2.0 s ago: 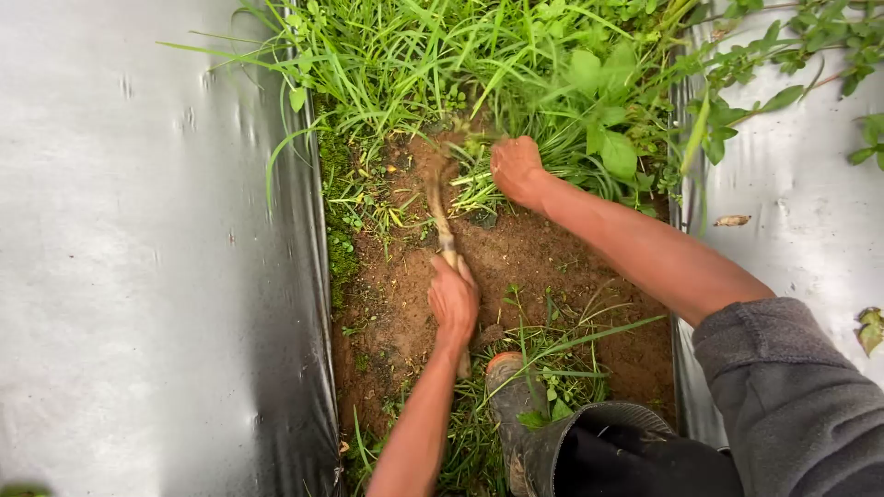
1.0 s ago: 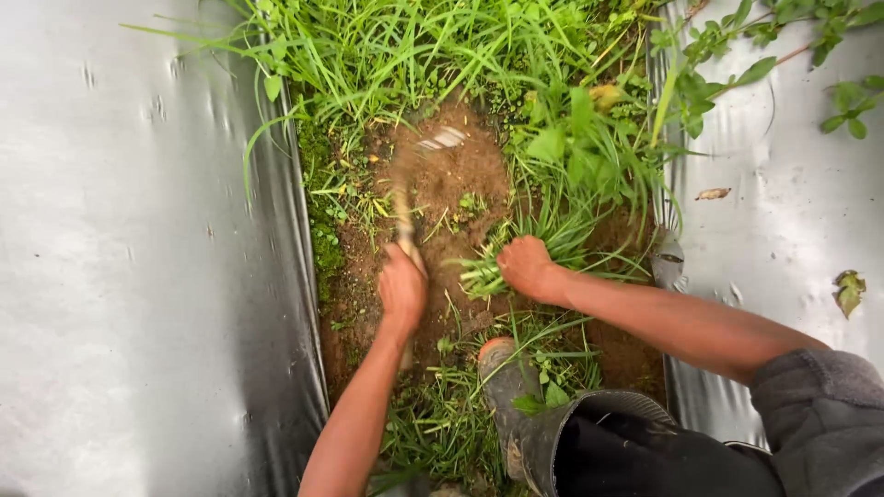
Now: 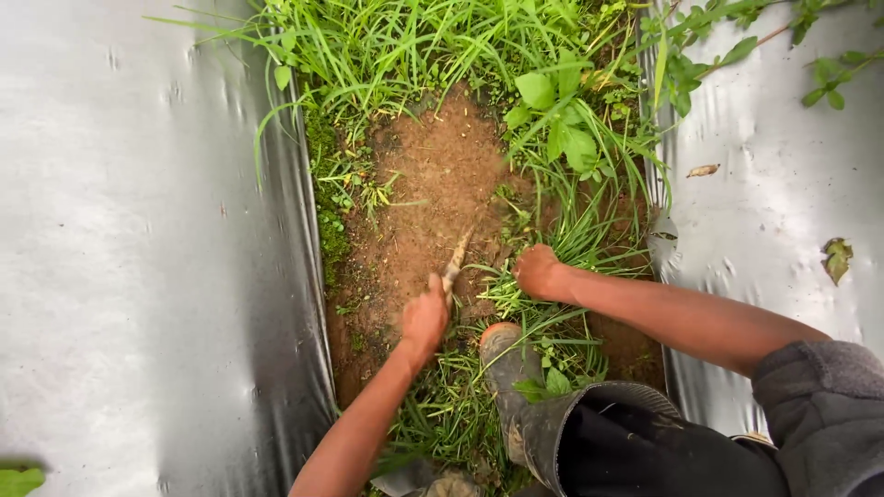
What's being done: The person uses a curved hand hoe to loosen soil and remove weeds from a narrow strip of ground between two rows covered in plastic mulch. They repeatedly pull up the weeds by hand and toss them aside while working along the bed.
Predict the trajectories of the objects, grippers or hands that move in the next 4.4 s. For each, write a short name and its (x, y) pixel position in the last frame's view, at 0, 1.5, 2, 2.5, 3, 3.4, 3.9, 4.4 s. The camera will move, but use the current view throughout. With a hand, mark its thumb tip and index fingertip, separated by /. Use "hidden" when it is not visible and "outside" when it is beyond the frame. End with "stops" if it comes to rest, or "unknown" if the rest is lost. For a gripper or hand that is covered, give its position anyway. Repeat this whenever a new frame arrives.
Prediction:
curved hand hoe with wooden handle: (452, 271) (410, 237) (395, 240) (383, 255) (394, 254) (373, 194) (432, 197) (441, 199)
clump of thin green grass: (555, 265) (555, 301) (555, 297) (548, 296) (540, 275) (528, 288) stops
left hand: (448, 294)/(439, 292) (411, 270)/(392, 259) (416, 256)/(411, 266) (401, 269)/(390, 282) (411, 268)/(409, 282) (377, 221)/(340, 226) (435, 222)/(415, 224) (442, 219)/(428, 210)
right hand: (530, 274)/(535, 275) (520, 303)/(504, 271) (508, 319)/(503, 283) (518, 312)/(503, 275) (488, 273)/(496, 239) (528, 181)/(528, 162) (533, 189)/(534, 190) (539, 199)/(538, 197)

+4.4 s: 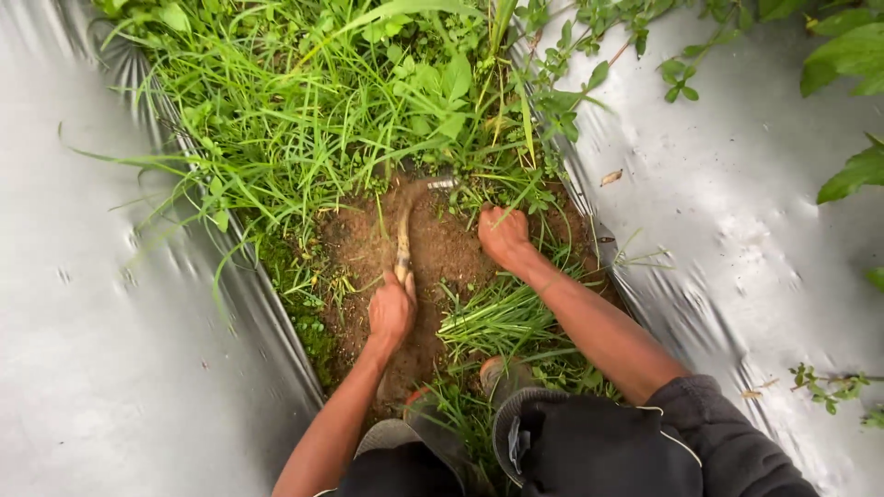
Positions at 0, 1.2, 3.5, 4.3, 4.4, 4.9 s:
curved hand hoe with wooden handle: (402, 258) (413, 245) (424, 246) (452, 282) (418, 257) (415, 262)
clump of thin green grass: (500, 318) (535, 331) hidden (557, 323) stops
left hand: (409, 277)/(395, 271) (423, 265)/(402, 266) (429, 259)/(419, 272) (456, 297)/(440, 299) (435, 275)/(421, 286) (435, 277)/(424, 289)
right hand: (490, 225)/(489, 223) (479, 328)/(492, 297) (479, 303)/(477, 286) (496, 337)/(494, 307) stops

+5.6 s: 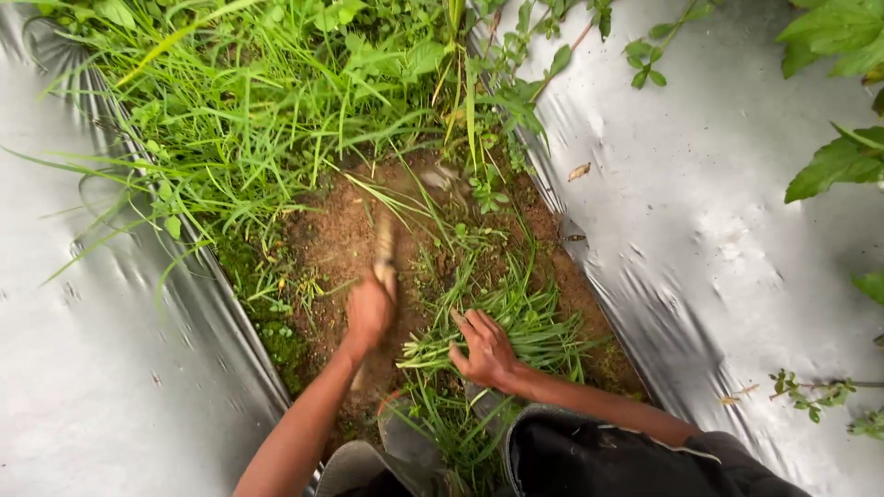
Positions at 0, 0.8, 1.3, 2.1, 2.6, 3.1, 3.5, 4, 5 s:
curved hand hoe with wooden handle: (384, 261) (357, 240) (387, 258) (358, 244) (389, 259) (370, 254) (408, 274) (397, 276) (352, 301)
left hand: (395, 271)/(379, 274) (382, 264)/(372, 275) (396, 277)/(380, 280) (384, 270)/(371, 275) (397, 282)/(380, 283) (389, 273)/(374, 279) (406, 289)/(391, 294) (396, 295)/(383, 296) (375, 315)/(360, 317)
right hand: (453, 341)/(450, 310) (454, 345)/(451, 311) (453, 345)/(450, 312) (454, 343)/(452, 310) (454, 343)/(451, 311) (455, 341)/(451, 310) (453, 341)/(450, 308) (454, 343)/(451, 311) (445, 239)/(455, 201)

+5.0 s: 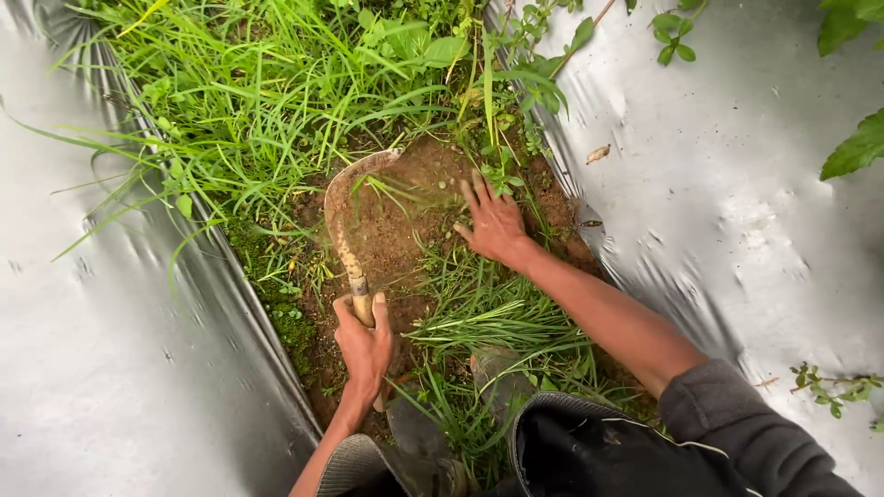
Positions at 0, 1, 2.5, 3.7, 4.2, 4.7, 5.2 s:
curved hand hoe with wooden handle: (359, 286) (410, 306) (326, 269) (405, 110) (412, 109) (430, 130) (340, 241)
clump of thin green grass: (497, 323) (499, 317) (461, 321) stops
left hand: (382, 300)/(367, 302) (408, 301)/(391, 292) (347, 292)/(342, 297) (425, 124)/(425, 152) (434, 115)/(437, 135) (448, 157)/(457, 172) (367, 260)/(369, 262)
right hand: (454, 225)/(465, 186) (465, 319)/(475, 287) (445, 286)/(443, 262) outside outside outside outside/(407, 3)

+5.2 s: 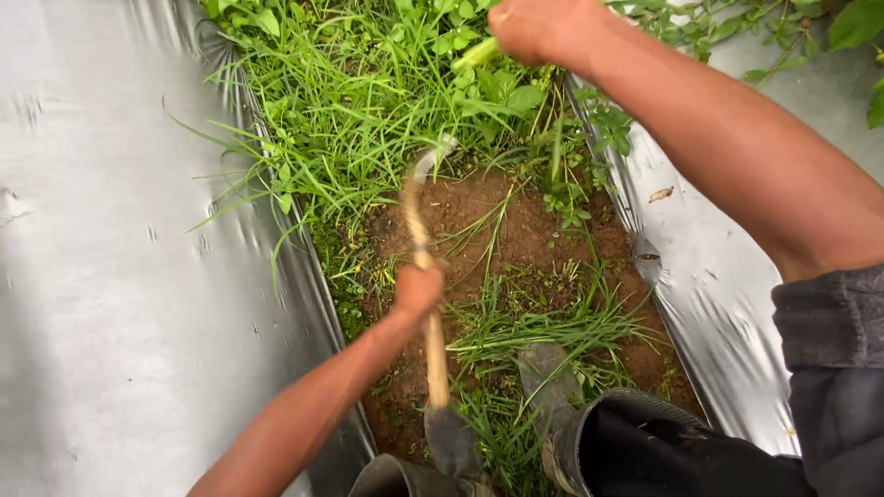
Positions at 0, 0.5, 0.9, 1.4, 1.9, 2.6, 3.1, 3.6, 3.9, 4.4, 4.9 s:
curved hand hoe with wooden handle: (421, 247) (348, 166) (366, 170) (400, 182) (449, 176) (457, 211) (443, 249) (416, 218) (428, 205) (416, 205) (440, 164)
bunch of long broad grass blades: (504, 41) (559, 301) (609, 349) (609, 338) stops
trailing leafy weed with reddish stem: (670, 30) (670, 30) (670, 30) (670, 30) (670, 30) (670, 30) (670, 30) (670, 30) (670, 30) (670, 30) (631, 68)
small leafy weed sprig: (566, 207) (566, 207) (566, 207) (553, 208) (545, 208) (546, 212) (520, 328) hidden hidden hidden hidden
small leafy weed sprig: hidden hidden hidden hidden hidden hidden hidden hidden (502, 167) (464, 364) hidden
left hand: (443, 266)/(443, 269) (378, 185)/(375, 196) (389, 188)/(388, 198) (416, 198)/(411, 199) (453, 203)/(444, 203) (447, 234)/(442, 235) (431, 266)/(424, 269) (423, 245)/(415, 242) (433, 234)/(425, 231) (422, 233)/(417, 232) (448, 191)/(445, 187)
right hand: (506, 33)/(520, 58) (486, 218)/(486, 208) (568, 308)/(584, 304) (549, 158)/(541, 113) (542, 227)/(551, 236) (543, 231)/(551, 229) (542, 337)/(549, 340) (549, 205)/(529, 164) (518, 189)/(523, 185) (509, 370)/(522, 361) (626, 106)/outside

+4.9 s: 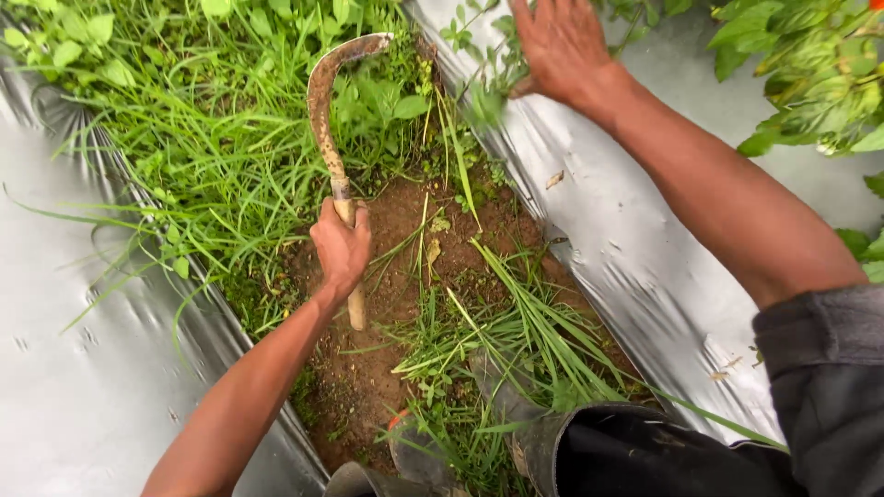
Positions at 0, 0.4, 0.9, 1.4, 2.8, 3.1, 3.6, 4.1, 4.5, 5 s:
curved hand hoe with wooden handle: (341, 188) (362, 136) (466, 80) (455, 173) (484, 252) (500, 250) (512, 251) (517, 262) (513, 253) (528, 276)
trailing leafy weed with reddish stem: (497, 62) (465, 10) (556, 29) (547, 14) (560, 379) stops
left hand: (357, 214)/(353, 210) (384, 155)/(380, 150) (480, 106)/(471, 104) (446, 199)/(446, 186) (504, 265)/(504, 268) (509, 254)/(521, 264) (524, 259)/(531, 266) (531, 269)/(536, 277) (527, 264)/(534, 269) (537, 278)/(541, 286)
right hand: (507, 97)/outside (470, 47)/outside (532, 37)/(556, 14) (540, 17)/(558, 32) (495, 219)/(502, 221) (497, 198)/(472, 141) (509, 185)/(489, 134) (508, 181)/(489, 137) stops

